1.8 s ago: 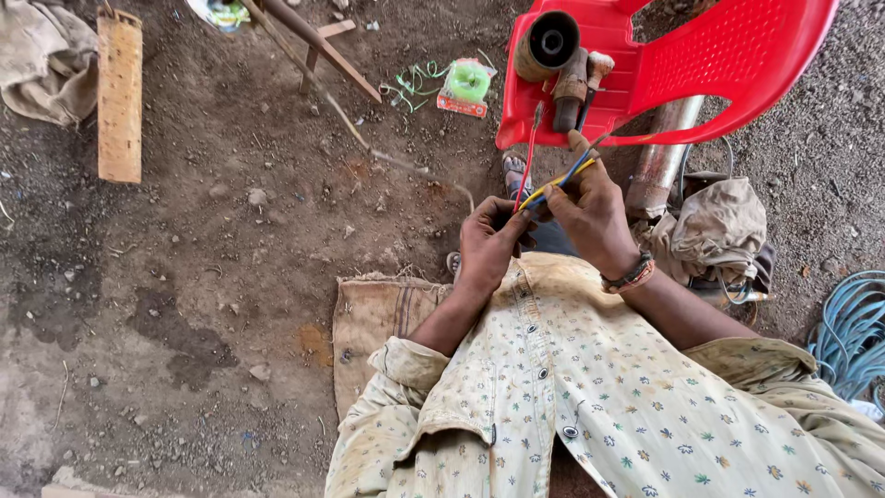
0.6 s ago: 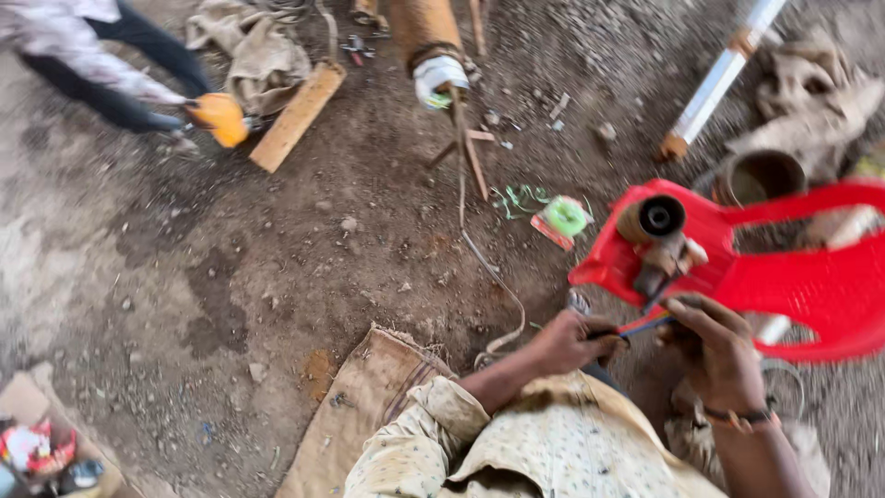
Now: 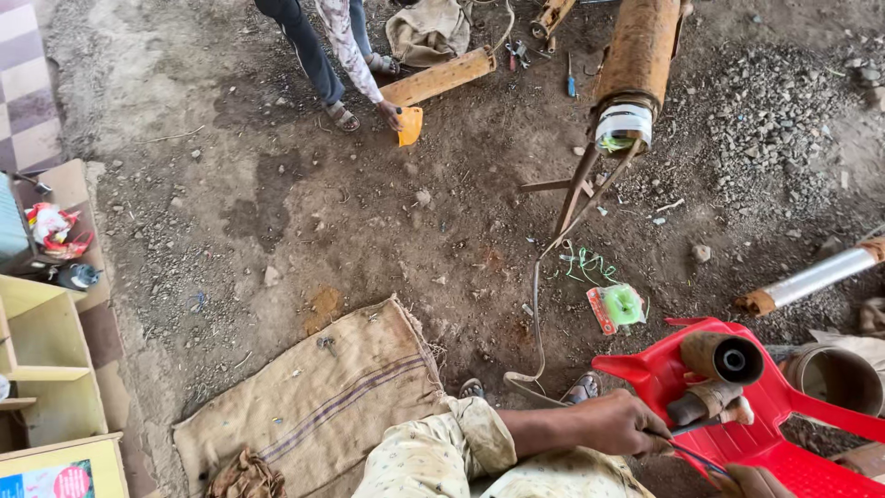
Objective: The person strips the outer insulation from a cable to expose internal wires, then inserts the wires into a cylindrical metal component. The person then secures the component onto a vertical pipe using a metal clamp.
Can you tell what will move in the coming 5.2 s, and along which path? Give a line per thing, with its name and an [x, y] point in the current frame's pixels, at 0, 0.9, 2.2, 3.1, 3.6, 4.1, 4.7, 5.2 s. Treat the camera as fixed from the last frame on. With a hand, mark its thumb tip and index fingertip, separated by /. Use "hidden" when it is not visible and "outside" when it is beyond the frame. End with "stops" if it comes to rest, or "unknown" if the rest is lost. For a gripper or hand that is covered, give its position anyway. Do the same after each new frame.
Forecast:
grey cable with red, yellow and blue wires: [678, 447] [666, 426] [669, 426] [656, 434] [651, 450] [658, 444] [622, 459] [608, 452]
left hand: [666, 451]/[670, 446] [653, 432]/[655, 424] [647, 429]/[655, 418] [635, 434]/[647, 424] [629, 441]/[643, 433] [626, 437]/[640, 430] [604, 457]/[614, 447] [574, 390]/[572, 412]
right hand: [703, 447]/[719, 433] [701, 440]/[725, 435] [714, 466]/[734, 450] outside/[739, 456] outside/[713, 482] outside/[729, 495] outside outside

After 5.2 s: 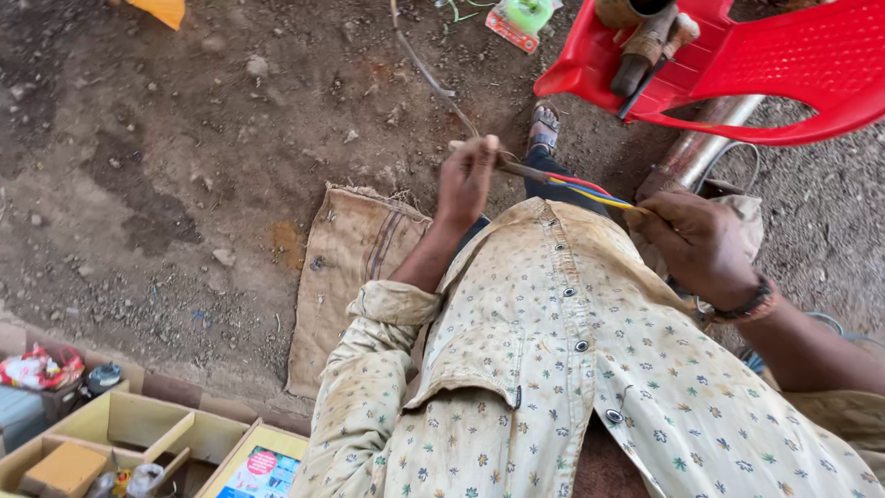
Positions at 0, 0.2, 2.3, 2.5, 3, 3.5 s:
grey cable with red, yellow and blue wires: [550, 178] [547, 162] [533, 179] [533, 182] [529, 128] [512, 162]
rusty cylindrical metal housing: [633, 8] [633, 8] hidden [610, 52] [593, 138] [553, 183]
left hand: [492, 146]/[509, 163] [509, 160]/[529, 199] [525, 166]/[534, 172] [525, 171]/[535, 173] [516, 118]/[541, 114] [500, 147]/[536, 124]
right hand: [631, 221]/[632, 221] [611, 218]/[607, 216] unknown

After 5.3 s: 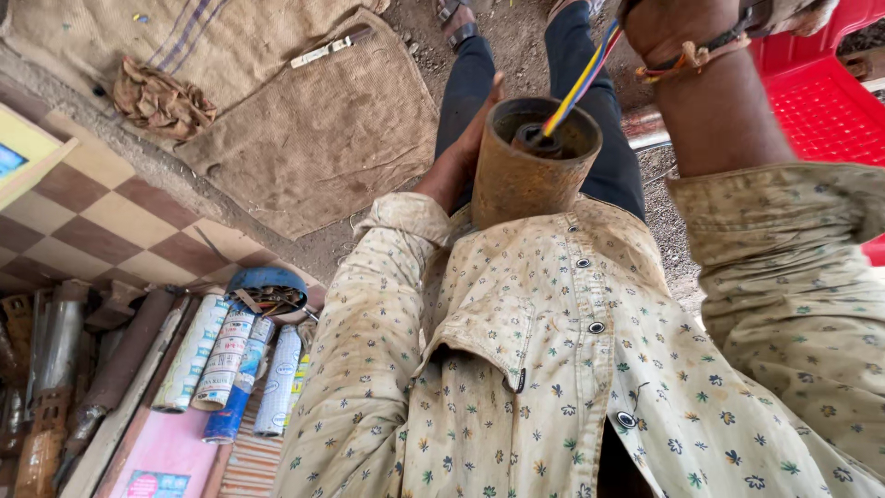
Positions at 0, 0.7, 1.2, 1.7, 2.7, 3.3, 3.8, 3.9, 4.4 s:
rusty cylindrical metal housing: [534, 163] [516, 70] outside outside outside hidden hidden hidden hidden
left hand: [501, 60]/[552, 103] [430, 25]/[509, 14] outside outside outside unknown

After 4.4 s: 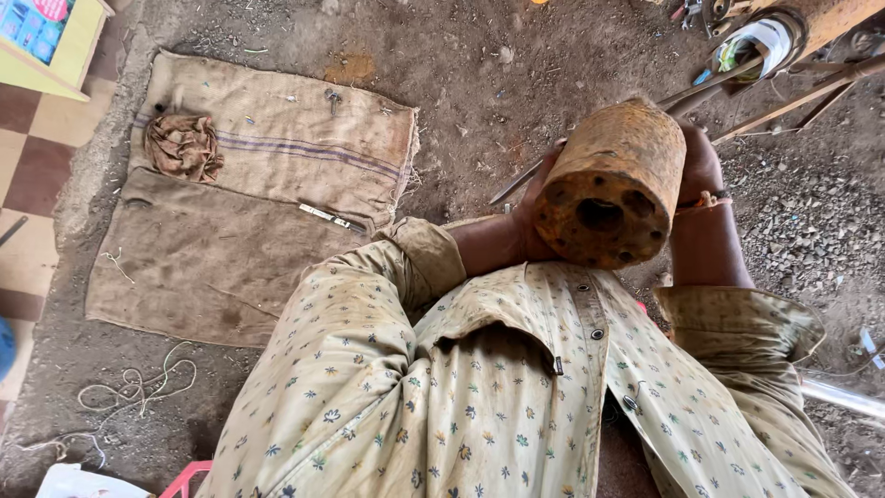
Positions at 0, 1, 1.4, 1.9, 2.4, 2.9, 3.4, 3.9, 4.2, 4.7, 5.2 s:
grey cable with red, yellow and blue wires: [647, 101] [636, 104] [635, 133] [595, 158] [596, 151] [596, 136] [598, 126] [602, 232] [624, 235] [602, 266] [598, 283]
rusty cylindrical metal housing: hidden hidden [590, 208] [546, 228] [535, 234] [538, 230] [555, 235] [560, 239] [569, 255] [556, 264] [553, 271]
right hand: [666, 98]/[648, 100] [662, 136]/[638, 127] [622, 166]/[598, 159] [593, 183]/[571, 181] [596, 187]/[572, 188] [617, 207]/[636, 209] [600, 211]/[628, 215] [598, 246]/[613, 257] [620, 247]/[633, 264] [600, 281]/[613, 286] [610, 296]/[591, 318]

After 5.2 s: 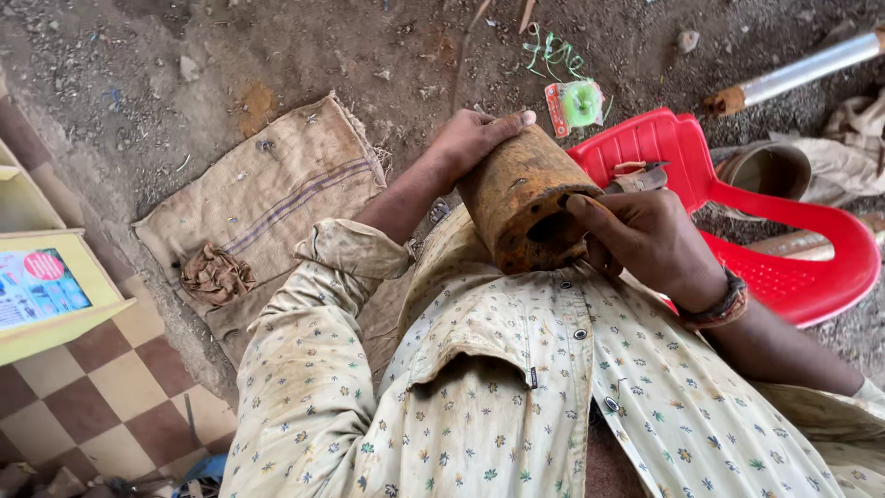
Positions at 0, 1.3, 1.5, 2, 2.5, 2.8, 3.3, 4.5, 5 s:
grey cable with red, yellow and blue wires: [568, 202] [573, 243] [553, 230] [543, 210] [539, 223] [555, 211] [585, 207] [570, 211] [574, 219]
rusty cylindrical metal housing: [528, 196] [548, 209] [543, 205] [529, 201] [530, 206] [530, 208] stops
left hand: [527, 120]/[515, 145] [563, 134]/[556, 153] [550, 126]/[549, 145] [530, 122]/[533, 126] [549, 133]/[545, 148] [535, 133]/[528, 151] [543, 137]/[536, 149] [538, 132]/[531, 159] [546, 134]/[528, 151]
right hand: [587, 211]/[586, 239] [605, 134]/[584, 147] [551, 127]/[530, 136] [512, 130]/[502, 137] [521, 129]/[506, 131] [613, 151]/[623, 173] [576, 219]/[594, 227] [567, 228]/[581, 223] [568, 233]/[583, 233]

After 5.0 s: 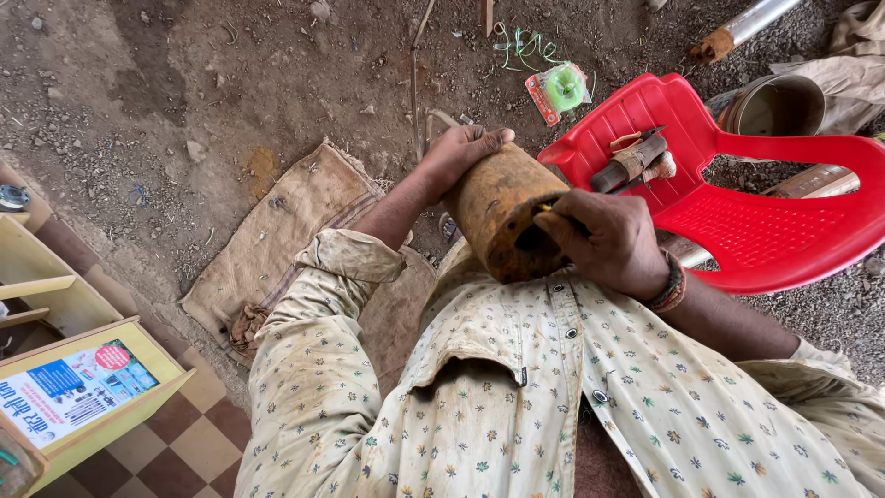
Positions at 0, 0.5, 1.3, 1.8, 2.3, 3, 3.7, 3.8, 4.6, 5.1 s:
grey cable with red, yellow and blue wires: [543, 209] [539, 240] [536, 228] [539, 209] [530, 184] [552, 148] [547, 177] [546, 171] [543, 163] [533, 213]
rusty cylindrical metal housing: [510, 212] [512, 206] [513, 207] [506, 206] [503, 204] [511, 201] [514, 202] [515, 202] [512, 191] [502, 192]
left hand: [506, 132]/[498, 151] [487, 118]/[497, 133] [519, 132]/[515, 152] [504, 129]/[504, 150] [496, 128]/[499, 153] [497, 127]/[500, 156] [502, 126]/[507, 148] [504, 126]/[508, 148] [493, 114]/[509, 138] [508, 121]/[508, 107]
right hand: [540, 223]/[555, 220] [544, 268]/[572, 270] [566, 263]/[571, 242] [553, 216]/[549, 200] [545, 190]/[550, 187] [544, 169]/[552, 170] [551, 189]/[542, 178] [550, 172]/[535, 180] [565, 112]/[572, 161] [524, 230]/[533, 235]

